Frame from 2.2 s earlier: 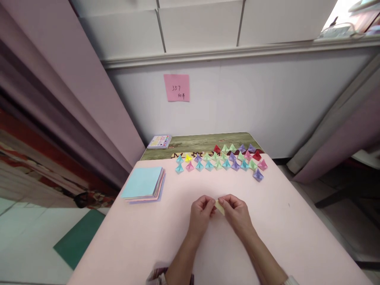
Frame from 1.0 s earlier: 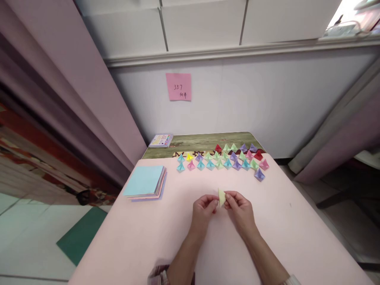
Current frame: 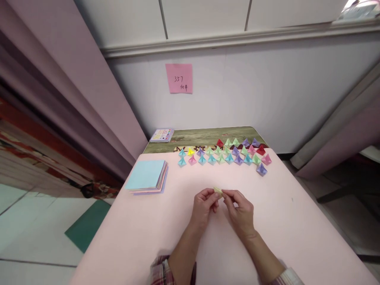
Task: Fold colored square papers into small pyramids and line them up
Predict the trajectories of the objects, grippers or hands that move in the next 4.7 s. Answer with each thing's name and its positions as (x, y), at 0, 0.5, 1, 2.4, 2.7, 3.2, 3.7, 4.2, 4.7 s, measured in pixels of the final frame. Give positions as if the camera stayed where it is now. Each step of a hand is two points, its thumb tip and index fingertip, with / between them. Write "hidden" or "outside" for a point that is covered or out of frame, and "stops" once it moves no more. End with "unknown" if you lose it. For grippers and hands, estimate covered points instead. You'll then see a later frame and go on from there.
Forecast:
pale yellow origami paper: (218, 192) (219, 197) (219, 200) (218, 194) stops
right hand: (225, 196)/(222, 193) (223, 195)/(220, 191) (222, 196)/(222, 199) (223, 194)/(222, 190) (224, 196)/(222, 193) (223, 196)/(222, 192) (223, 198)/(218, 198) (223, 206)/(214, 200) (224, 193)/(223, 194)

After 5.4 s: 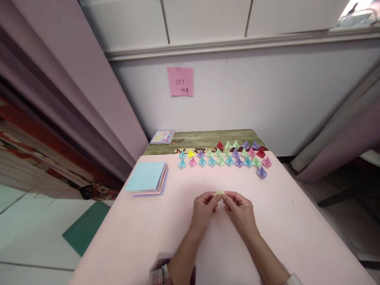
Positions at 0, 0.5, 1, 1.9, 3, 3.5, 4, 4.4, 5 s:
left hand: (220, 196)/(220, 197) (220, 197)/(217, 195) (221, 196)/(220, 200) (219, 199)/(216, 203) (216, 201)/(213, 190) (215, 197)/(219, 198) (209, 196)/(212, 196) (208, 198)/(215, 197) (209, 200)/(216, 198)

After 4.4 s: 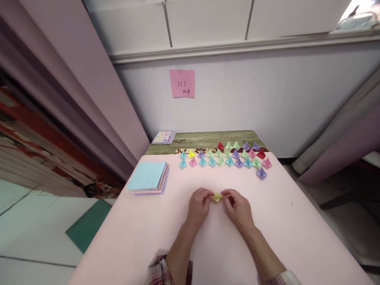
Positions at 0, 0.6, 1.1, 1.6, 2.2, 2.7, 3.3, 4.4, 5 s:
pale yellow origami paper: (217, 197) (217, 200) (217, 201) (216, 201) hidden hidden hidden (212, 200) (214, 145)
left hand: (208, 197)/(215, 197) (208, 200)/(215, 198) (211, 199)/(214, 199) (212, 198)/(215, 198) (214, 198)/(217, 200) (214, 198)/(214, 201) (213, 198)/(215, 201) (186, 193)/(190, 191) (184, 195)/(188, 197)
right hand: (226, 198)/(222, 196) (227, 200)/(220, 197) (225, 201)/(218, 198) (221, 196)/(218, 200) (221, 196)/(221, 201) (221, 196)/(218, 199) (222, 196)/(219, 200) (217, 195)/(216, 198) (220, 146)/(220, 148)

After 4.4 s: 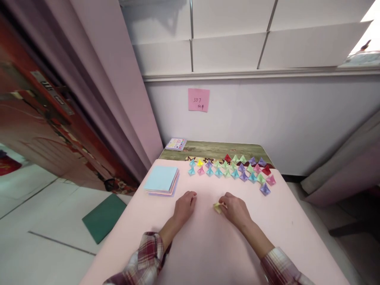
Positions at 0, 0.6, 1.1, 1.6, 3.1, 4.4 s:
pale yellow origami paper: (217, 207) (223, 157) (218, 158) (218, 157) (221, 160) (221, 160)
light blue paper sheet: (161, 178) (161, 178) (161, 178) (161, 178) (160, 176) (213, 208)
left hand: (194, 198)/(197, 197) (192, 200)/(195, 201) (190, 200)/(195, 201) (191, 201)/(195, 202) (163, 183)/(164, 185) (198, 218)/(196, 206)
right hand: (222, 204)/(221, 206) (228, 158)/(228, 160) (221, 156)/(223, 155) (218, 151)/(222, 157) (225, 215)/(227, 224) (225, 215)/(224, 213)

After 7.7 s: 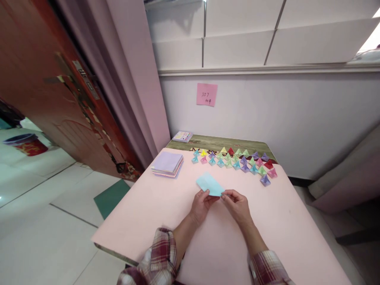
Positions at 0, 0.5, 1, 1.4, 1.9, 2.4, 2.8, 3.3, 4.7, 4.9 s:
light blue paper sheet: (210, 185) (211, 187) (217, 191) (218, 197) (219, 198) (218, 203) (222, 208) (224, 211) (222, 198) (219, 198)
left hand: (210, 189)/(214, 189) (217, 195)/(220, 194) (216, 195)/(215, 197) (217, 200)/(215, 201) (220, 203)/(215, 188) (218, 201)/(216, 201) (221, 203)/(219, 206) (224, 207)/(219, 210) (213, 197)/(211, 195) (217, 198)/(217, 197)
right hand: (223, 197)/(223, 195) (223, 193)/(226, 191) (220, 197)/(223, 202) (225, 196)/(227, 181) (222, 199)/(222, 188) (222, 198)/(222, 198) (223, 197)/(224, 200) (233, 191)/(225, 201) (222, 195)/(223, 202) (220, 196)/(218, 197)

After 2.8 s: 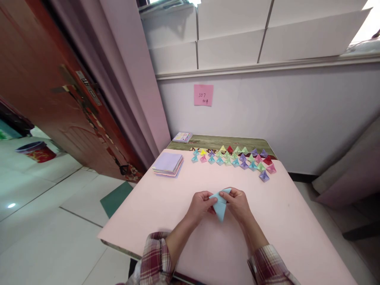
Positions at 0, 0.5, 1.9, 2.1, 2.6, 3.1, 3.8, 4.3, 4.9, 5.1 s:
light blue paper sheet: (220, 203) (222, 206) (220, 194) (217, 194) (214, 197) (215, 196) (221, 190) (218, 189) stops
left hand: (219, 198)/(217, 201) (221, 202)/(217, 205) (211, 193)/(209, 191) (215, 194)/(216, 193) (213, 194)/(215, 194) (214, 197)/(214, 195) (215, 196)/(218, 184) (216, 193)/(213, 179) (216, 188)/(213, 185) (217, 189)/(215, 190)
right hand: (221, 193)/(222, 196) (230, 186)/(223, 197) (219, 191)/(222, 198) (217, 192)/(216, 193) (216, 193)/(214, 193) (219, 193)/(216, 195) (220, 192)/(221, 199) (222, 193)/(220, 192) (227, 193)/(223, 189) (226, 194)/(221, 186)

